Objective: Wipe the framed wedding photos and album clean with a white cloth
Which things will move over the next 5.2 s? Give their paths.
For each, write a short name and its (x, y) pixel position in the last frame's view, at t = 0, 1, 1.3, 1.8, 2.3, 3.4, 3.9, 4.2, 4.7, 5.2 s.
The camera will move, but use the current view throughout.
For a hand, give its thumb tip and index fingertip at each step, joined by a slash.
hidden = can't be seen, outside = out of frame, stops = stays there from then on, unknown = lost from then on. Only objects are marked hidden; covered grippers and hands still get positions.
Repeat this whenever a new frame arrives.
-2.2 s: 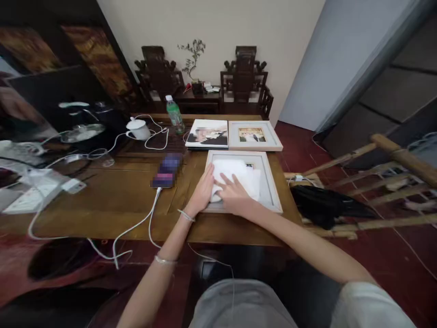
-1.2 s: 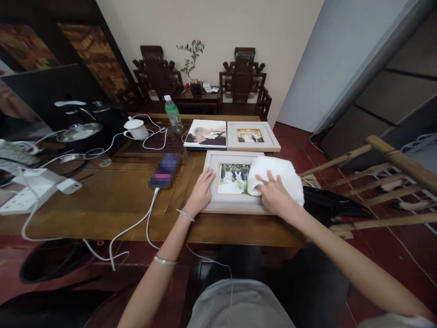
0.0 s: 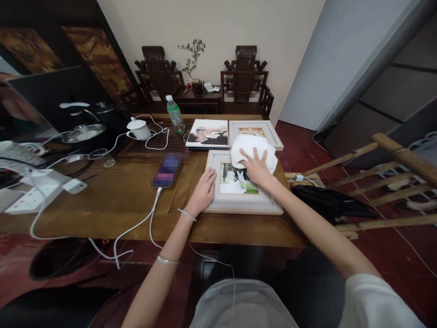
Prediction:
white cloth: (253, 154) (248, 179) (245, 182) (268, 176) (238, 180) (277, 200) (278, 212) stops
framed wedding photo with green garden scene: (242, 181) (242, 181) (242, 181) (242, 181) (242, 181) (236, 180) (227, 130) (253, 115) (278, 133) (303, 128)
left hand: (215, 183)/(220, 174) (215, 183)/(220, 172) (214, 182)/(220, 173) (214, 182)/(219, 172) (216, 180)/(219, 167) (210, 178)/(211, 183) (187, 134)/(189, 135) (209, 122)/(215, 121) (235, 131)/(245, 137) (244, 143)/(241, 144)
right hand: (252, 169)/(238, 164) (250, 196)/(234, 195) (244, 199)/(230, 199) (266, 192)/(254, 190) (230, 197)/(220, 197) (292, 225)/(276, 231) (285, 241)/(278, 252) (320, 168)/(291, 167) (318, 147)/(319, 139) (350, 148)/(353, 136)

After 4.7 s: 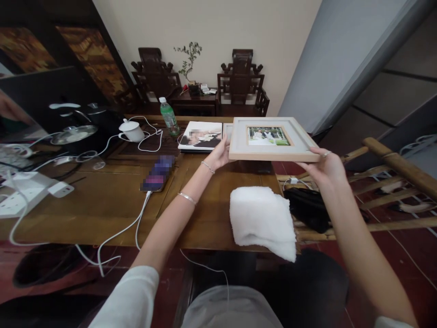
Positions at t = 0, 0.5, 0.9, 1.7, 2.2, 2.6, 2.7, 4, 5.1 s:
white cloth: (263, 220) (263, 220) (263, 220) (263, 220) (263, 220) (263, 220) (263, 220) (274, 220) (328, 210)
framed wedding photo with green garden scene: (269, 137) (294, 132) (296, 132) (301, 118) (257, 142) (249, 139) (248, 138) stops
framed wedding photo with golden hall scene: (229, 134) (242, 137) (243, 136) (226, 153) (215, 188) (214, 185) (215, 184) (215, 177) (223, 182)
left hand: (227, 134)/(238, 140) (238, 146)/(235, 146) (238, 140)/(235, 144) (191, 172)/(189, 166) (180, 215)/(179, 207) (184, 212)/(184, 205) (185, 210)/(184, 204) (180, 200)/(179, 197) (192, 205)/(194, 201)
right hand: (309, 151)/(309, 143) (339, 153)/(342, 141) (342, 153)/(347, 140) (350, 143)/(352, 130) (285, 152)/(287, 147) (272, 148)/(275, 142) (271, 146)/(273, 140) (278, 246)/(266, 245) (326, 195)/(336, 185)

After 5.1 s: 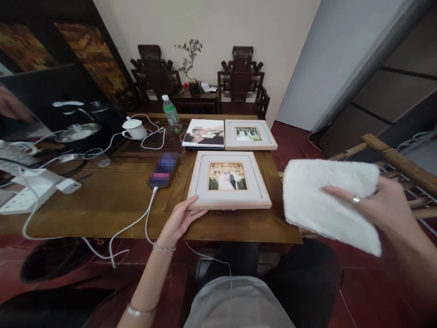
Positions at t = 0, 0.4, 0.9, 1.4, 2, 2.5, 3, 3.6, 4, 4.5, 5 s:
white cloth: (329, 200) (278, 172) (265, 180) (260, 162) (255, 150) (277, 181) (273, 174) (266, 174) (261, 172) (254, 179) (254, 169)
left hand: (198, 199)/(199, 196) (209, 192)/(206, 195) (209, 180)/(220, 170) (214, 177)/(219, 169) (207, 181)/(219, 171) (210, 178)/(218, 169) (208, 180)/(218, 168) (212, 177)/(217, 169) (208, 180)/(217, 168) (211, 177)/(217, 169) (211, 177)/(217, 168)
right hand: (326, 187)/(336, 178) (276, 185)/(268, 189) (268, 198)/(250, 193) (256, 173)/(242, 166) (249, 160)/(241, 160) (276, 197)/(258, 194) (271, 189)/(256, 183) (262, 186)/(249, 179) (255, 185)/(243, 180) (251, 195)/(234, 188) (249, 181)/(237, 177)

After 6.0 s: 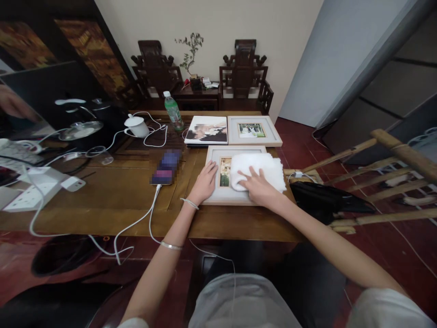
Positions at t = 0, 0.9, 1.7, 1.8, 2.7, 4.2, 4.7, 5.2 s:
white cloth: (257, 172) (236, 173) (250, 187) (243, 187) (277, 157) (243, 146) (277, 166) (264, 185)
right hand: (255, 188)/(238, 185) (225, 190)/(219, 188) (234, 202)/(230, 202) (228, 202)/(225, 202) (274, 169)/(263, 167) (236, 158)/(229, 157) (276, 180)/(263, 178) (265, 204)/(246, 199)

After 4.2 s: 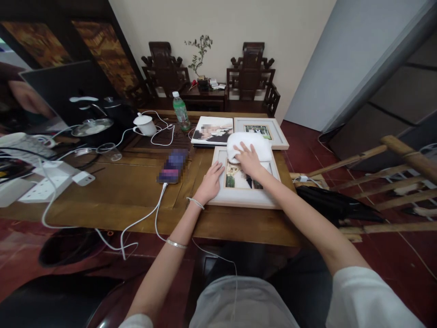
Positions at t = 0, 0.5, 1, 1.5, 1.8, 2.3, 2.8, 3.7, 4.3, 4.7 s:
white cloth: (249, 148) (284, 169) (270, 188) (260, 151) (265, 174) (259, 181) (257, 158) (239, 159) (277, 187) (247, 186)
left hand: (217, 179)/(227, 168) (217, 179)/(227, 168) (217, 179)/(227, 168) (216, 179)/(227, 168) (217, 179)/(226, 168) (218, 178)/(226, 168) (218, 177)/(227, 168) (221, 170)/(222, 159) (221, 175)/(225, 166) (217, 177)/(225, 167)
right hand: (242, 160)/(234, 159) (282, 184)/(268, 180) (270, 207)/(251, 201) (260, 163)/(247, 163) (263, 190)/(249, 186) (260, 201)/(240, 193) (252, 173)/(240, 169) (227, 172)/(223, 170) (265, 202)/(257, 204) (231, 200)/(229, 202)

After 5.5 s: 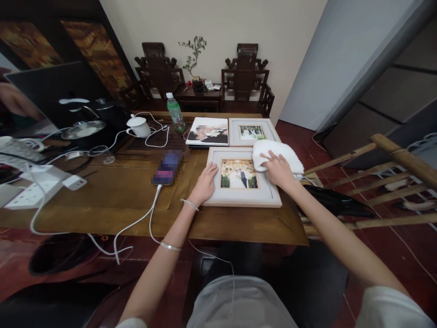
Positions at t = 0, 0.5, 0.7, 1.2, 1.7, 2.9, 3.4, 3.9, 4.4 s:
white cloth: (277, 158) (284, 192) (258, 194) (227, 147) (269, 151) (258, 158) (257, 196) (254, 144) (260, 188)
right hand: (272, 169)/(261, 166) (282, 211)/(263, 208) (258, 214)/(240, 213) (224, 160)/(215, 160) (262, 159)/(253, 158) (254, 171)/(243, 168) (260, 216)/(237, 211) (253, 157)/(240, 156) (263, 207)/(242, 201)

